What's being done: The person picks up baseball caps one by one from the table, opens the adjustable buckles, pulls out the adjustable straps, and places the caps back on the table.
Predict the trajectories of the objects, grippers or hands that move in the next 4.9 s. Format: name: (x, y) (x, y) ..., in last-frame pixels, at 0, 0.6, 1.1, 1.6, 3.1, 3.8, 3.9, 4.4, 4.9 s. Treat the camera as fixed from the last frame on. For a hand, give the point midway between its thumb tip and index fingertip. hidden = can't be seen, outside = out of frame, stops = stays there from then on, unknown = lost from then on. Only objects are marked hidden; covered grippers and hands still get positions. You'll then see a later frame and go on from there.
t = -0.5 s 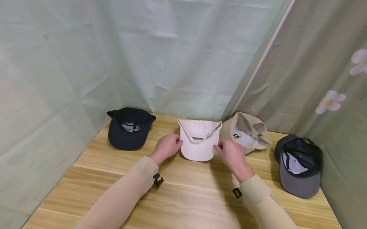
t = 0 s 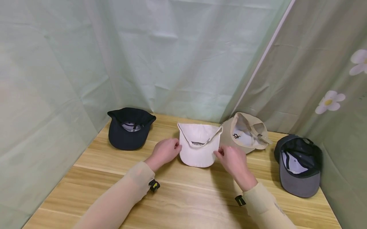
white baseball cap: (198, 144) (199, 150) (198, 156) (198, 162) (197, 171) (201, 171) stops
left hand: (173, 148) (171, 155) (168, 161) (166, 168) (164, 175) (177, 171) (181, 170) (195, 170) (200, 172)
right hand: (211, 154) (212, 163) (211, 171) (211, 180) (213, 189) (216, 177) (216, 176) (216, 172) (216, 171)

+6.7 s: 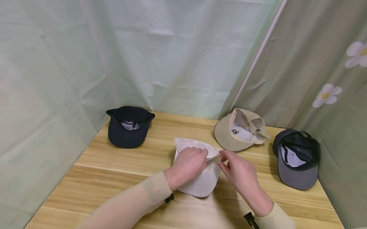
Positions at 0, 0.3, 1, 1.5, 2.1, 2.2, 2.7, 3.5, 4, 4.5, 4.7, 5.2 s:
left hand: (198, 159) (197, 156) (195, 153) (198, 157) (200, 152) (201, 148) (208, 148) (204, 149) (203, 149) (200, 147) stops
right hand: (214, 159) (212, 156) (213, 153) (214, 151) (213, 150) (213, 150) (214, 150) (213, 151) (215, 151) stops

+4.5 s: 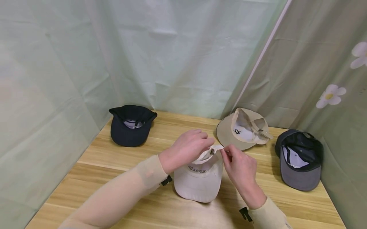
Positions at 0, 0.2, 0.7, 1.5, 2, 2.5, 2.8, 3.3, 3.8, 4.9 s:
white baseball cap: (198, 172) (199, 173) (199, 173) (199, 174) (198, 174) (198, 175) (207, 173) stops
left hand: (202, 147) (201, 147) (201, 148) (200, 149) (199, 150) (198, 150) (193, 146) (196, 145) (197, 144) (193, 157)

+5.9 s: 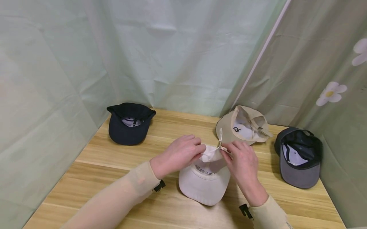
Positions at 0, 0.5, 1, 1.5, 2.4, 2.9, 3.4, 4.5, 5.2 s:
white baseball cap: (205, 173) (204, 172) (204, 171) (203, 172) (204, 171) (207, 173) (207, 173) (200, 159) (191, 143)
left hand: (194, 155) (193, 154) (189, 153) (188, 153) (185, 158) (182, 154) (182, 159) (175, 149) (166, 135)
right hand: (216, 149) (220, 146) (223, 145) (225, 146) (218, 169) (229, 168) (233, 170) (224, 165) (219, 158)

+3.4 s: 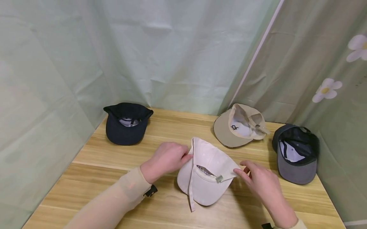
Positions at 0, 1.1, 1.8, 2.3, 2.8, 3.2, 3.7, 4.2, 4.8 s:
white baseball cap: (205, 172) (198, 158) (188, 142) (184, 135) (180, 129) (176, 125) stops
left hand: (180, 158) (173, 149) (164, 135) (159, 129) (154, 123) (151, 121) (151, 122) (151, 120) (166, 121)
right hand: (231, 168) (222, 163) (217, 157) (207, 143) (199, 141) (200, 141) (202, 142) (209, 145) (218, 147)

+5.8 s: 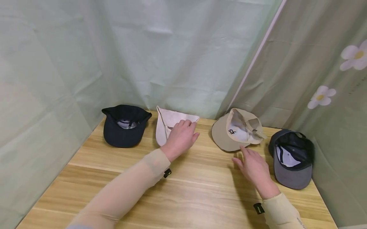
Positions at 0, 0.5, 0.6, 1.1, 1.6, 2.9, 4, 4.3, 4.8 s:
tan baseball cap: (237, 129) (237, 129) (237, 129) (237, 129) (237, 129) (237, 129) (230, 139) (228, 144) (225, 149)
left hand: (190, 129) (199, 129) (200, 129) (204, 127) (207, 126) (207, 131) (202, 138) (199, 143) (195, 152)
right hand: (231, 153) (236, 150) (236, 150) (238, 150) (238, 151) (235, 152) (236, 158) (234, 162) (234, 169)

